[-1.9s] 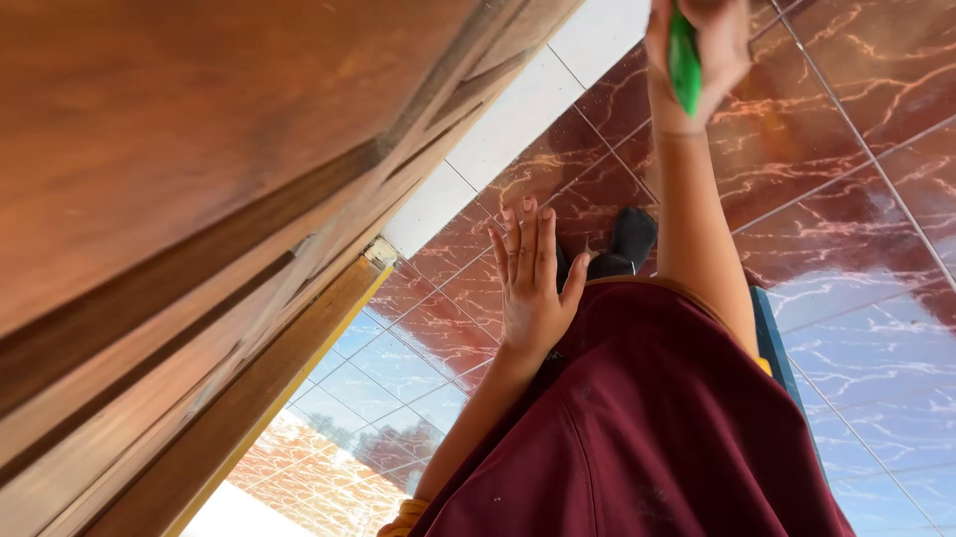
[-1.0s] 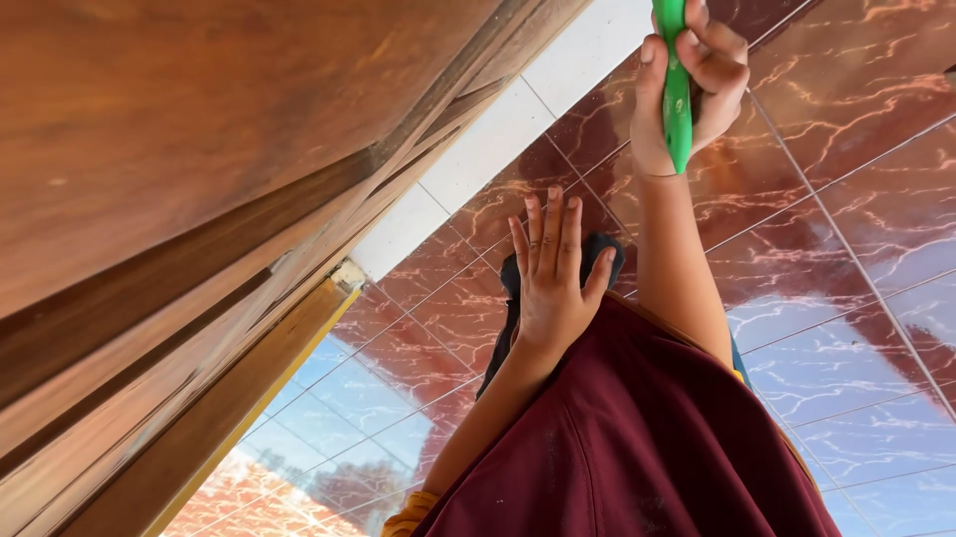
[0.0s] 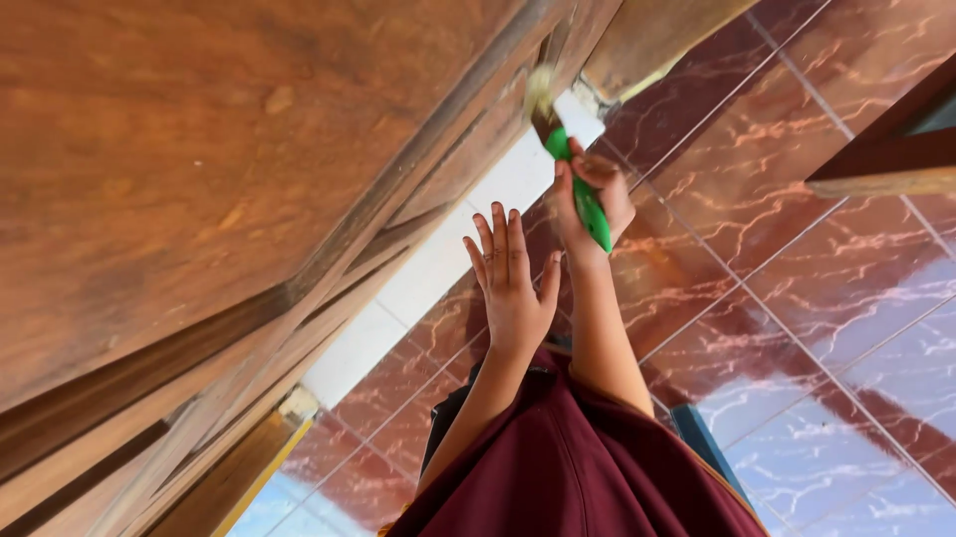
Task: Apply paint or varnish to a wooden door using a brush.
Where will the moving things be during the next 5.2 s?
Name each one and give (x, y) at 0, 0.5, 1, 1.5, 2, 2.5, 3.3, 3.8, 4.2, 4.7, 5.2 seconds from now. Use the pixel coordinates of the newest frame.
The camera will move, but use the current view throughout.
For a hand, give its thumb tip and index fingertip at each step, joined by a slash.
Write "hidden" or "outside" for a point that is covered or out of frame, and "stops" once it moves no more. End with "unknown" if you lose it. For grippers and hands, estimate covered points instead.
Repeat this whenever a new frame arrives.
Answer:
green-handled paintbrush: (565, 155) (592, 167) (607, 183) (567, 203) (573, 184) (574, 167) (534, 191) (565, 169) (457, 215) (522, 231) (602, 291)
left hand: (556, 254)/(511, 213) (550, 253)/(514, 214) (544, 250)/(509, 210) (536, 252)/(510, 211) (522, 243)/(506, 210) (546, 282)/(500, 214) (545, 298)/(503, 210) (550, 297)/(503, 207) (520, 263)/(520, 197) (571, 257)/(537, 213) (580, 274)/(530, 223)
right hand: (560, 164)/(576, 170) (594, 180)/(615, 191) (613, 196)/(630, 210) (559, 201)/(566, 204) (570, 185)/(583, 195) (581, 157)/(587, 168) (544, 184)/(558, 182) (574, 157)/(581, 166) (535, 199)/(551, 192) (549, 228)/(555, 237) (622, 294)/(618, 298)

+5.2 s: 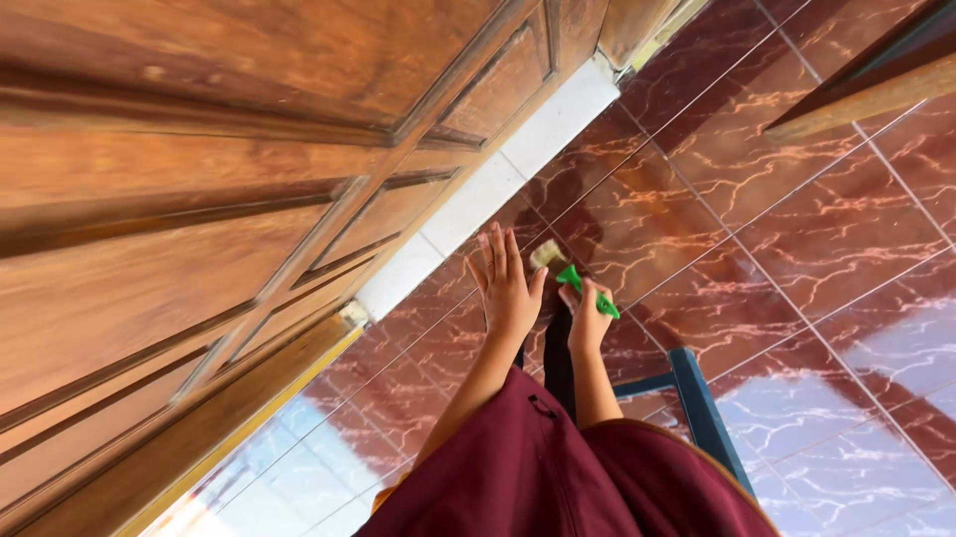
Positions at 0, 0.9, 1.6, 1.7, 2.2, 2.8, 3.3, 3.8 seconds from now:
green-handled paintbrush: (574, 279) (528, 155) (506, 157) (506, 153) (510, 155) (533, 163) (545, 154) (565, 154)
left hand: (545, 268)/(506, 230) (530, 257)/(503, 217) (526, 252)/(499, 215) (525, 252)/(498, 215) (520, 252)/(496, 215) (518, 248)/(494, 213) (514, 250)/(493, 217) (507, 252)/(494, 216)
right hand: (588, 282)/(586, 285) (525, 170)/(532, 157) (504, 163)/(508, 162) (506, 162)/(509, 157) (511, 164)/(515, 154) (543, 162)/(545, 164) (547, 142)/(550, 133) (552, 136)/(551, 133)

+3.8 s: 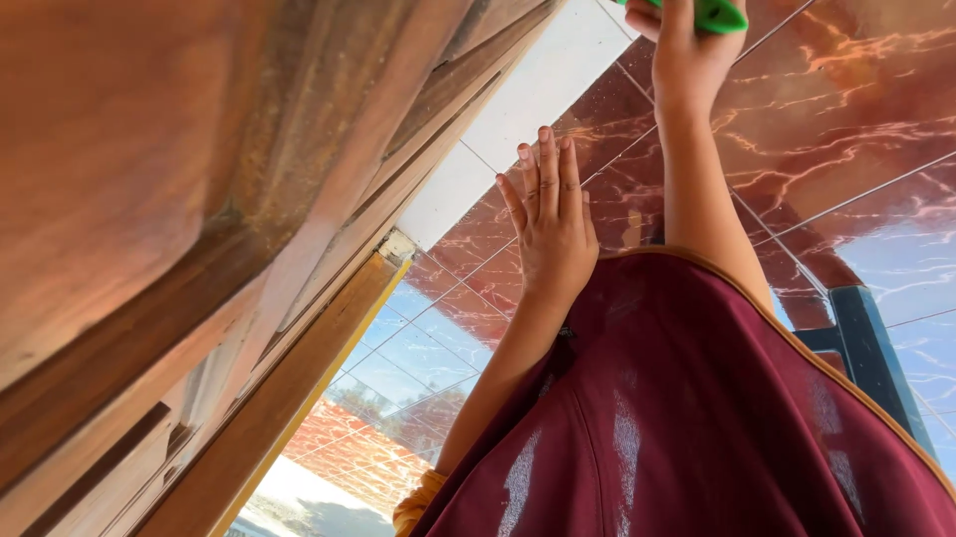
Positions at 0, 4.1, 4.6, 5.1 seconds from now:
green-handled paintbrush: (699, 10) hidden hidden (601, 47)
left hand: (583, 191)/(565, 139) (575, 209)/(585, 143) (576, 214)/(582, 148) (568, 210)/(578, 145)

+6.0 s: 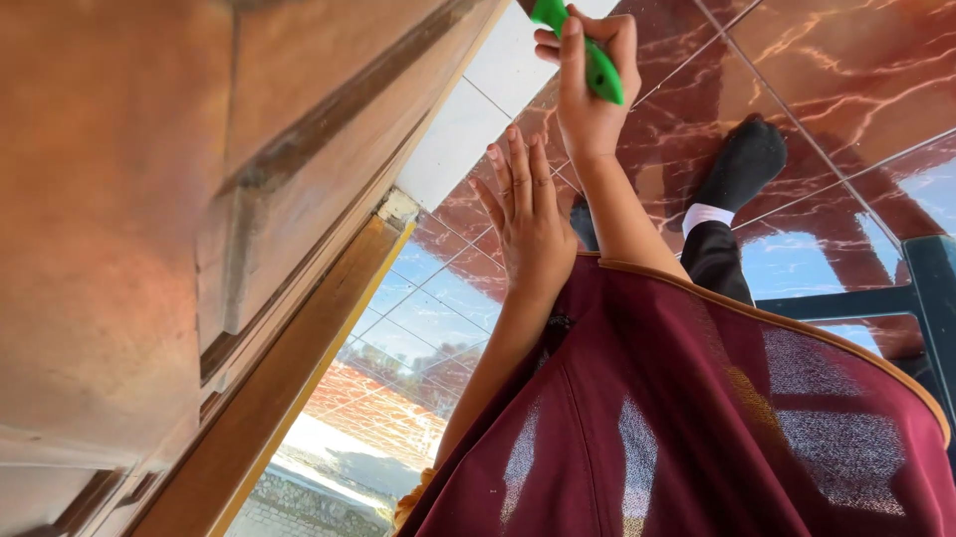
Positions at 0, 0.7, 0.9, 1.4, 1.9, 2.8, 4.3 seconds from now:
green-handled paintbrush: (568, 30) (570, 26) (520, 54) (556, 24) (480, 99) (519, 87) (496, 56)
left hand: (570, 189)/(533, 136) (530, 208)/(513, 143) (508, 207)/(480, 148) (501, 213)/(472, 149) (504, 200)/(471, 150) (507, 212)/(466, 148) (502, 209)/(462, 148)
right hand: (572, 26)/(575, 31) (576, 19)/(578, 23) (533, 54)/(535, 61) (568, 23)/(571, 25) (484, 107)/(490, 110) (523, 88)/(534, 90) (491, 107)/(506, 112)

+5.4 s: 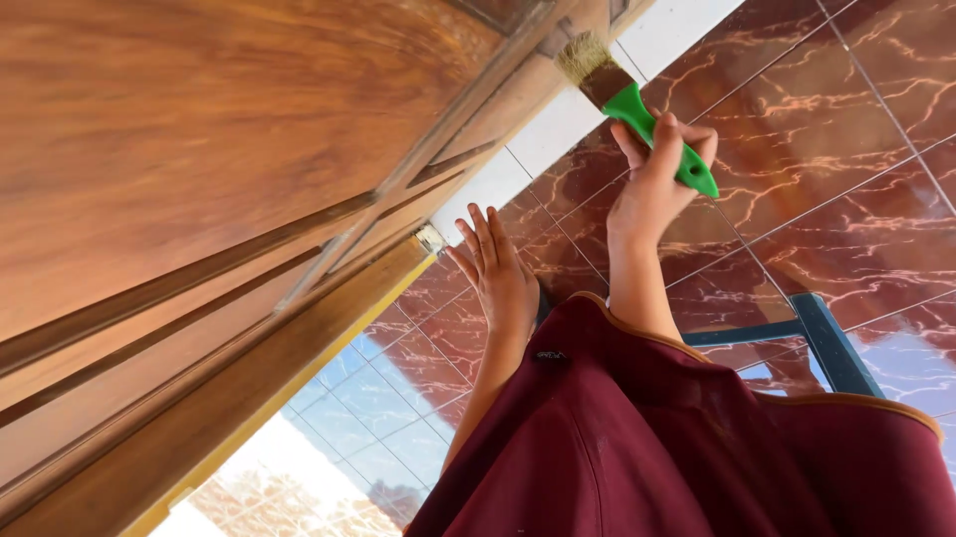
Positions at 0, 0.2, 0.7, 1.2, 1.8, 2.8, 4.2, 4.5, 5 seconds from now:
green-handled paintbrush: (635, 113) (605, 90) (621, 103) (547, 129) (552, 126) (659, 51) (539, 142) (540, 158) (585, 137)
right hand: (671, 119)/(667, 136) (628, 91)/(628, 108) (647, 101)/(646, 113) (558, 135)/(562, 140) (570, 132)/(570, 144) (674, 54)/(671, 65) (540, 167)/(548, 159) (552, 167)/(565, 167) (596, 145)/(601, 151)

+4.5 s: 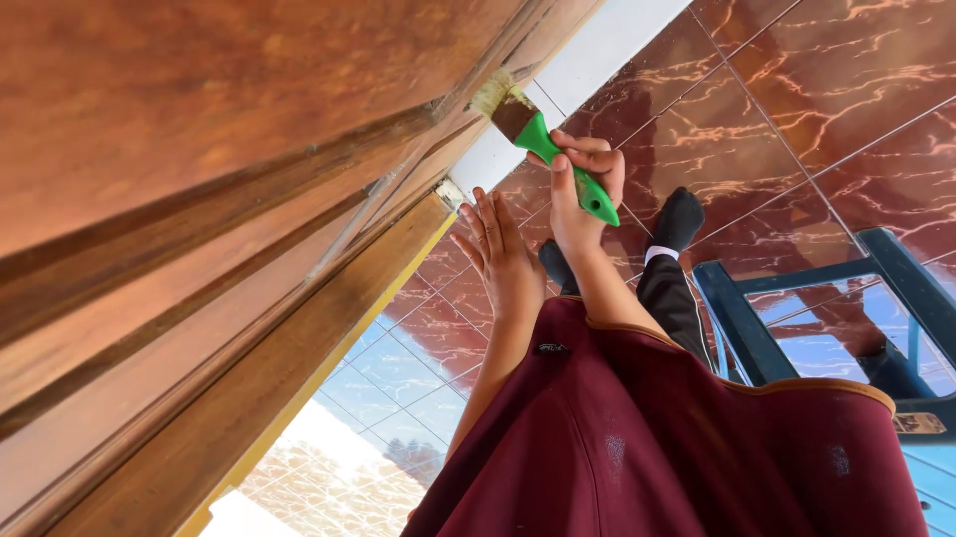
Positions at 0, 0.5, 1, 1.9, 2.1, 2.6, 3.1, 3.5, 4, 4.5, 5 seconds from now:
green-handled paintbrush: (544, 146) (591, 121) (526, 140) (635, 87) (611, 65) (543, 154) (540, 128) (508, 175) (526, 160) (547, 117) (536, 185)
left hand: (518, 236)/(493, 195) (520, 233)/(496, 191) (515, 227)/(492, 190) (513, 237)/(493, 189) (511, 239)/(490, 191) (512, 239)/(483, 193) (512, 240)/(485, 194) (516, 233)/(488, 198) (508, 254)/(485, 203) (517, 252)/(498, 198) (531, 232)/(495, 192)
right hand: (557, 155)/(570, 155) (603, 130)/(608, 135) (539, 138)/(545, 149) (667, 88)/(671, 96) (619, 73)/(623, 71) (545, 164)/(566, 174) (538, 139)/(546, 137) (506, 191)/(522, 200) (522, 168)/(536, 171) (556, 115)/(562, 120) (559, 180)/(565, 183)

